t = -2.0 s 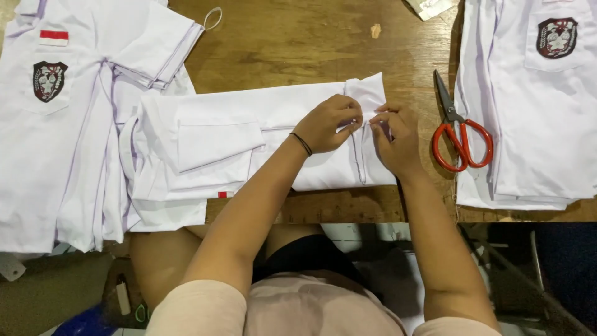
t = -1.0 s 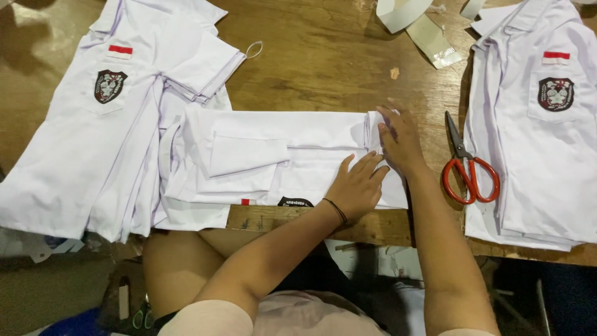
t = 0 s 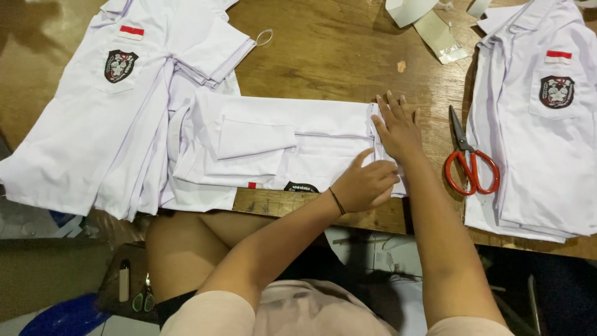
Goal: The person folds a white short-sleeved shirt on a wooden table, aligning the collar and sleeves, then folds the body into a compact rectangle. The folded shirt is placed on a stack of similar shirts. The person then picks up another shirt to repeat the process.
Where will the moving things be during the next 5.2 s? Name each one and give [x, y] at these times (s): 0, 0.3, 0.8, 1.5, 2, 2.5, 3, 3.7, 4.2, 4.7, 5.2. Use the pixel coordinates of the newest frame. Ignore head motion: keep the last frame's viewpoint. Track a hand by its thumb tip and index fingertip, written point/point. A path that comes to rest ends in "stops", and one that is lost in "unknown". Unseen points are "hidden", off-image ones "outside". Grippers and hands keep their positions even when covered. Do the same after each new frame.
left hand: [391, 186]/[392, 181] [405, 209]/[404, 193] [407, 217]/[413, 193] [410, 217]/[406, 196] [409, 209]/[408, 192] [373, 142]/[383, 133] [376, 140]/[378, 140] [384, 157]/[386, 142] [386, 156]/[390, 140] [382, 150]/[391, 135] [392, 140]/[401, 138]
right hand: [372, 117]/[377, 98] [371, 115]/[376, 97] [382, 113]/[387, 88] [370, 132]/[379, 108] [407, 112]/[401, 95] [395, 138]/[393, 132] [395, 135]/[395, 133] [393, 137]/[408, 122] [411, 135]/[409, 126] [422, 132]/[410, 140] [438, 124]/[416, 141]

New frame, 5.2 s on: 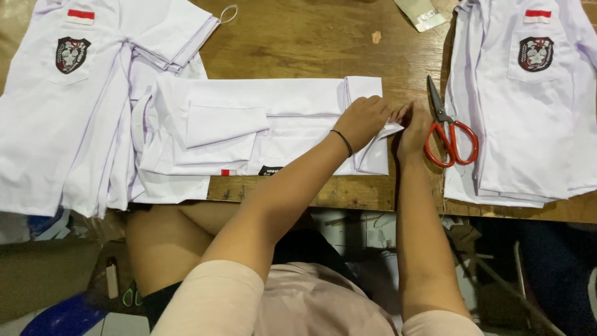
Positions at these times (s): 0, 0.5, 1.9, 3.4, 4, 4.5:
white short-sleeved uniform shirt: [266, 126] [266, 126] [272, 124] [276, 128] [278, 128] [284, 129]
left hand: [375, 117]/[383, 114] [378, 111]/[381, 120] [363, 140]/[369, 122] [361, 150]/[366, 129] [354, 136]/[361, 122] [350, 130]/[355, 126]
right hand: [419, 96]/[398, 117] [383, 89]/[387, 92] [363, 148]/[366, 126] [350, 162]/[366, 132] [393, 160]/[403, 156] [389, 145]/[401, 137]

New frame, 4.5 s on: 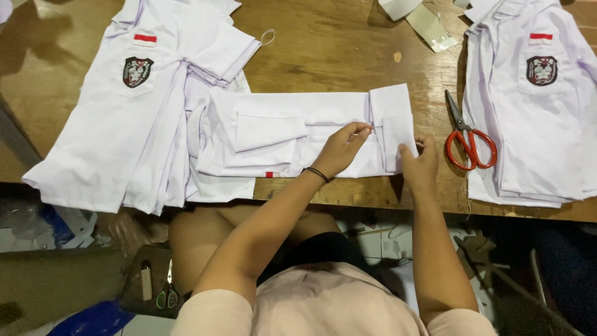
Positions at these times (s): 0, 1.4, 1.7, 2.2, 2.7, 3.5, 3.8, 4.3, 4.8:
white short-sleeved uniform shirt: [303, 133] [286, 124] [283, 123] [285, 121] [288, 120] [292, 120] [288, 123] [282, 126] [282, 123]
left hand: [368, 130]/[372, 128] [256, 108]/[256, 112] [252, 114]/[243, 104] [250, 112]/[236, 95] [248, 111]/[238, 93] [252, 111]/[256, 94] [253, 116]/[254, 94] [308, 137]/[303, 111] [321, 152]/[301, 108]
right hand: [402, 147]/[413, 140] [301, 152]/[325, 125] [308, 147]/[315, 125] [328, 157]/[321, 138] [334, 164]/[326, 151] [331, 167]/[320, 157] [338, 144]/[331, 135] [324, 101]/[335, 90] [314, 121]/[316, 104]

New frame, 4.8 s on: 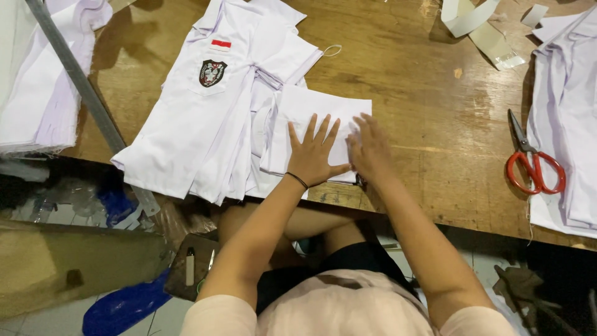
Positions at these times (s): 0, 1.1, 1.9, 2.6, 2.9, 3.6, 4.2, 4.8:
white short-sleeved uniform shirt: [318, 135] [315, 130] [377, 148] [370, 149] [375, 148] [371, 148] [367, 153] [371, 154]
left hand: [354, 167]/[338, 122] [281, 118]/[251, 100] [335, 135]/[319, 117] [372, 140]/[361, 116] [376, 137]/[357, 116] [372, 137]/[355, 117] [384, 136]/[389, 116] [375, 134]/[348, 109]
right hand: [350, 136]/[353, 120] [355, 131]/[359, 132] [421, 152]/[434, 144] [375, 137]/[384, 123] [394, 136]/[408, 124] [377, 123]/[387, 110] [388, 127]/[392, 117] [402, 134]/[413, 119]

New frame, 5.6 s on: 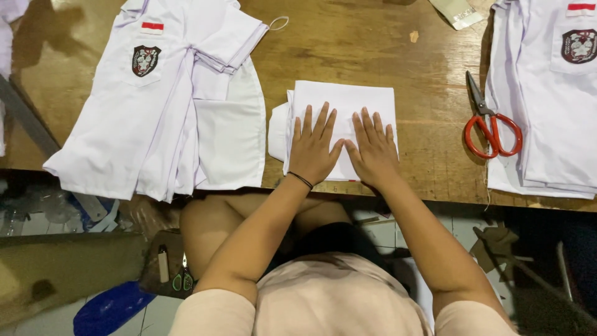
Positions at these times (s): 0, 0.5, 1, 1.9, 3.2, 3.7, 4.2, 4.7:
left hand: [342, 141]/[335, 112] [334, 154]/[334, 130] [321, 149]/[317, 138] [297, 97]/[292, 99] [296, 80]/[296, 75] [293, 58]/[293, 59] [296, 65]/[298, 54] [299, 63]/[298, 54]
right hand: [345, 141]/[354, 117] [385, 133]/[408, 113] [381, 125]/[388, 117] [336, 182]/[326, 174] [375, 87]/[376, 73] [373, 79]/[375, 68] [379, 77]/[383, 54] [373, 77]/[373, 61]

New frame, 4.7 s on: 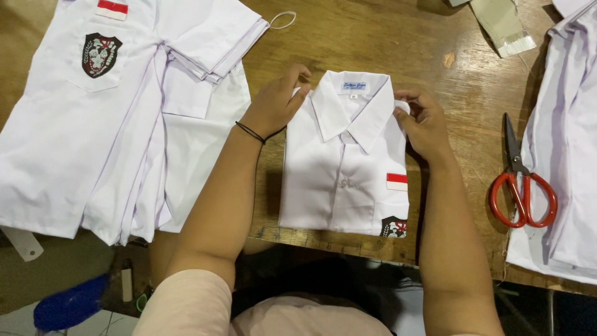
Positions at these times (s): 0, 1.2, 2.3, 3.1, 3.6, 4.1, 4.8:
left hand: [309, 86]/[310, 73] [336, 170]/[323, 133] [352, 179]/[345, 140] [355, 181]/[350, 145] stops
right hand: [394, 108]/[397, 89] [332, 179]/[346, 148] [368, 136]/[367, 129] [329, 80]/[327, 77] [329, 89]/[322, 72] [327, 82]/[319, 77] [314, 121]/[320, 97]

